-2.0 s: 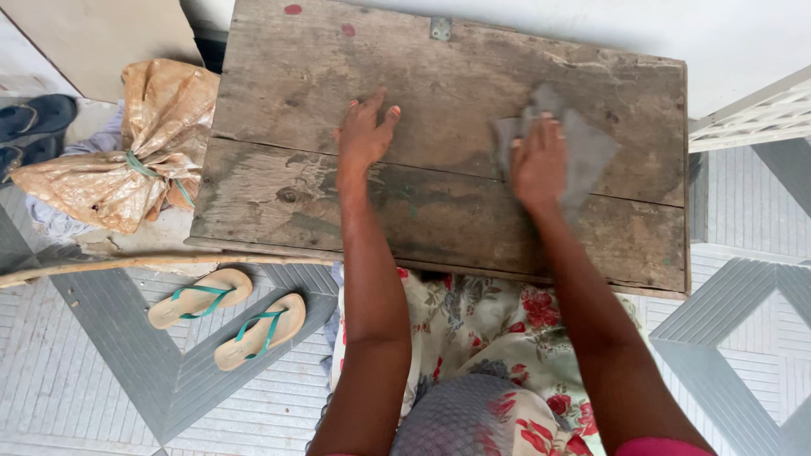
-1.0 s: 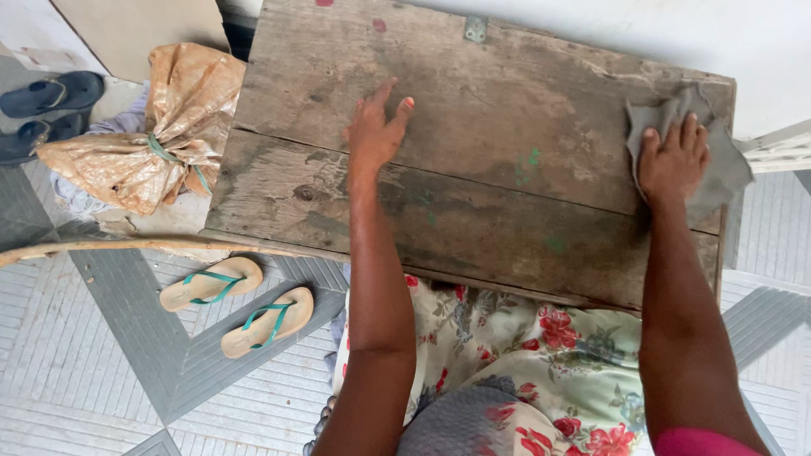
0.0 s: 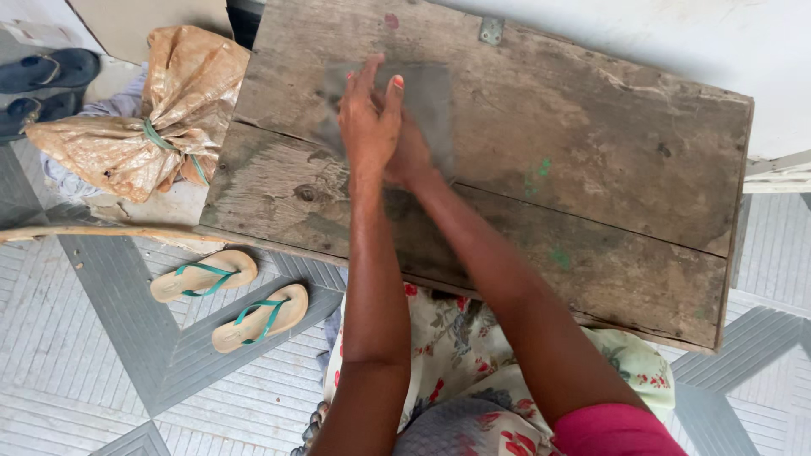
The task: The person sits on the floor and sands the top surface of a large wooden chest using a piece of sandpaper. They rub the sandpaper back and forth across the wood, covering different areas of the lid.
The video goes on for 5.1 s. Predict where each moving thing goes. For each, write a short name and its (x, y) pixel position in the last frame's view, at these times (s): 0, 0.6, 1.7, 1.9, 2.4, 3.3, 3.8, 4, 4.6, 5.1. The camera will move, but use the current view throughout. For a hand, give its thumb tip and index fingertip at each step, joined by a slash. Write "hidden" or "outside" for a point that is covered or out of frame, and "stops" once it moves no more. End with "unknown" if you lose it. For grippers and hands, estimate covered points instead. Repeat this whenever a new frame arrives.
gray sandpaper sheet: (390, 124) (695, 194) (456, 168) (344, 131) (409, 53) (285, 37) (302, 138) (438, 176) (384, 167) (299, 156)
left hand: (402, 80)/(380, 57) (424, 99)/(400, 70) (481, 179)/(466, 139) (377, 129)/(345, 94) (443, 53)/(411, 17) (316, 35)/(283, 1) (336, 135)/(300, 102) (463, 183)/(440, 141) (416, 174)/(393, 133) (332, 146)/(290, 118)
right hand: (360, 141)/(353, 102) (671, 170)/(699, 155) (582, 193)/(603, 167) (549, 204)/(572, 171) (538, 216)/(553, 176) (546, 208)/(565, 171) (544, 207)/(562, 169) (552, 203)/(563, 171) (559, 200)/(579, 169) (543, 209)/(564, 171)

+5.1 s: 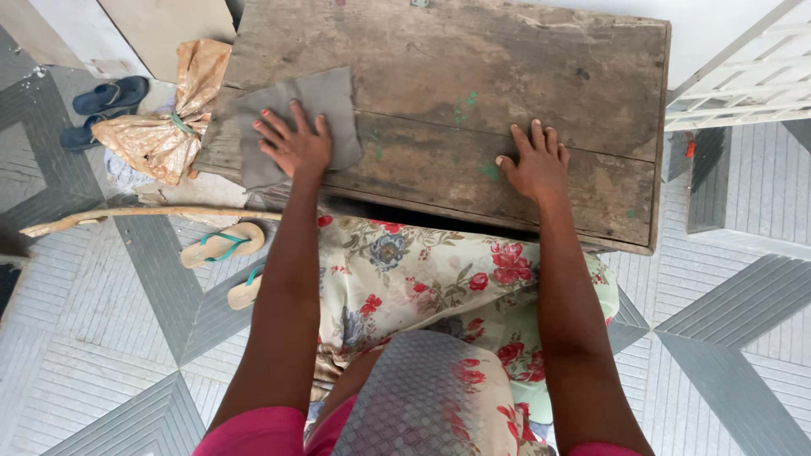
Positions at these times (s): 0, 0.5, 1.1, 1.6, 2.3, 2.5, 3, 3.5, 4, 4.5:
gray sandpaper sheet: (298, 128) (469, 124) (295, 118) (356, 133) (449, 104) (366, 102) (322, 143) (435, 140) (441, 100) (338, 127)
left hand: (321, 118)/(292, 102) (502, 136)/(490, 102) (320, 111)/(295, 92) (378, 130)/(354, 106) (470, 109)/(456, 79) (391, 99)/(371, 75) (344, 140)/(320, 117) (458, 146)/(444, 114) (463, 106)/(449, 76) (364, 127)/(343, 100)

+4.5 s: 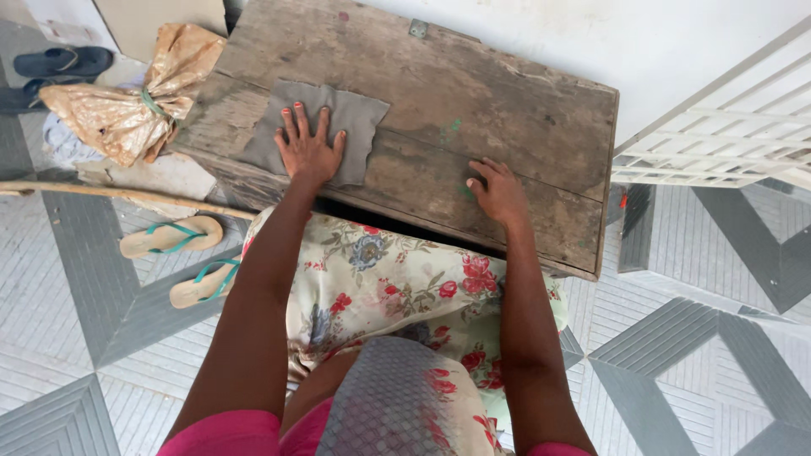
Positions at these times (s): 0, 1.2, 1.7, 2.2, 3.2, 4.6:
gray sandpaper sheet: (318, 132) (363, 164) (364, 164) (367, 167) (399, 184) (551, 210)
left hand: (344, 135)/(325, 108) (389, 168)/(375, 143) (389, 169)/(377, 145) (394, 175)/(381, 149) (381, 171)/(386, 155) (358, 168)/(352, 149)

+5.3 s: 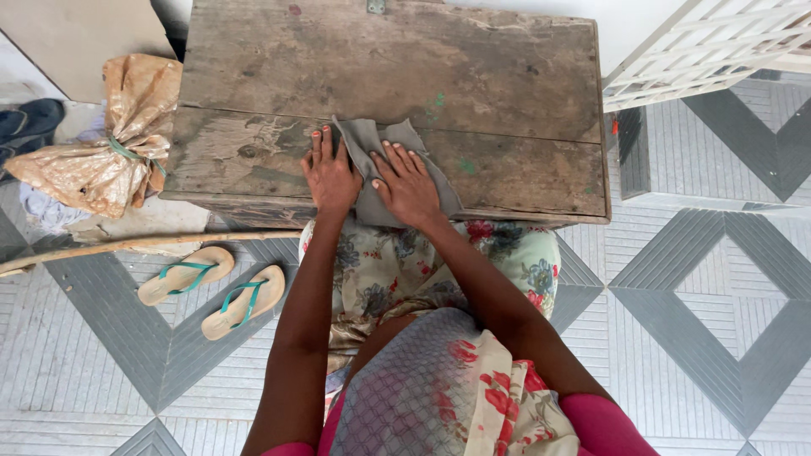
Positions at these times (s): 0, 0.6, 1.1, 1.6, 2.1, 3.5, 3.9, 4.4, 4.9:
gray sandpaper sheet: (394, 170) (577, 161) (419, 158) (518, 148) (539, 158) (576, 131) (402, 148) (406, 161) (200, 140)
left hand: (353, 161)/(341, 137) (355, 154)/(343, 135) (356, 158)/(344, 138) (357, 157)/(346, 137) (358, 157)/(346, 138) (358, 157)/(348, 138) (354, 158)/(344, 137) (444, 172)/(435, 142) (238, 123)/(207, 104)
right hand: (375, 180)/(376, 152) (569, 158)/(585, 140) (394, 170)/(401, 142) (504, 148)/(515, 126) (523, 152)/(545, 135) (566, 120)/(588, 104) (380, 161)/(391, 129) (529, 159)/(544, 140) (528, 160)/(544, 140)

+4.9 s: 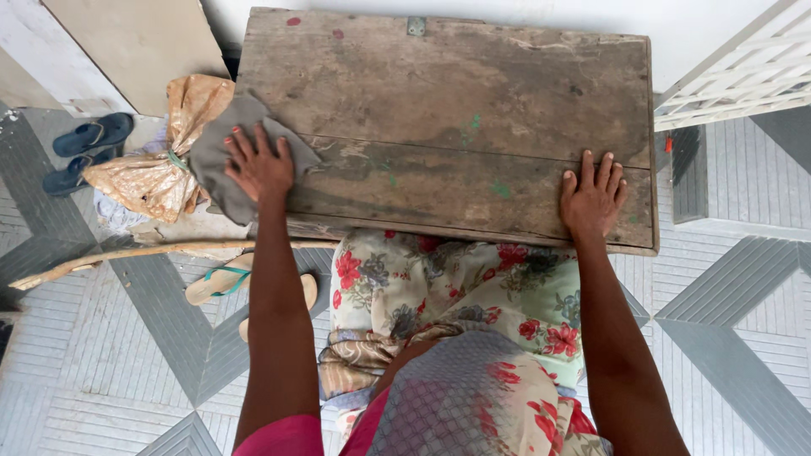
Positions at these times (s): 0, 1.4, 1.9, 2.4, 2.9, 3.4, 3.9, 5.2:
gray sandpaper sheet: (250, 156) (334, 74) (266, 151) (487, 176) (349, 155) (254, 177) (468, 168) (347, 166)
left hand: (283, 139)/(257, 122) (362, 69)/(347, 48) (302, 138)/(277, 119) (526, 203)/(524, 171) (387, 155)/(370, 129) (282, 162)/(253, 149) (511, 189)/(502, 156) (394, 162)/(372, 137)

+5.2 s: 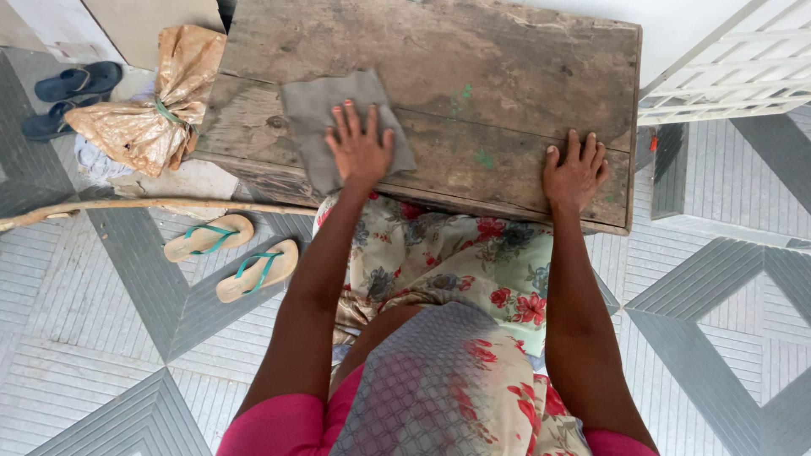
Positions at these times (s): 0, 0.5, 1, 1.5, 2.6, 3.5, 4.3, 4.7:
gray sandpaper sheet: (343, 129) (460, 152) (243, 119) (400, 130) (256, 89) (504, 67) (294, 100) (287, 121)
left hand: (390, 129)/(371, 103) (496, 183)/(498, 153) (273, 106)/(249, 86) (442, 144)/(428, 113) (278, 68)/(250, 55) (545, 87)/(536, 58) (339, 96)/(320, 72) (335, 108)/(309, 89)

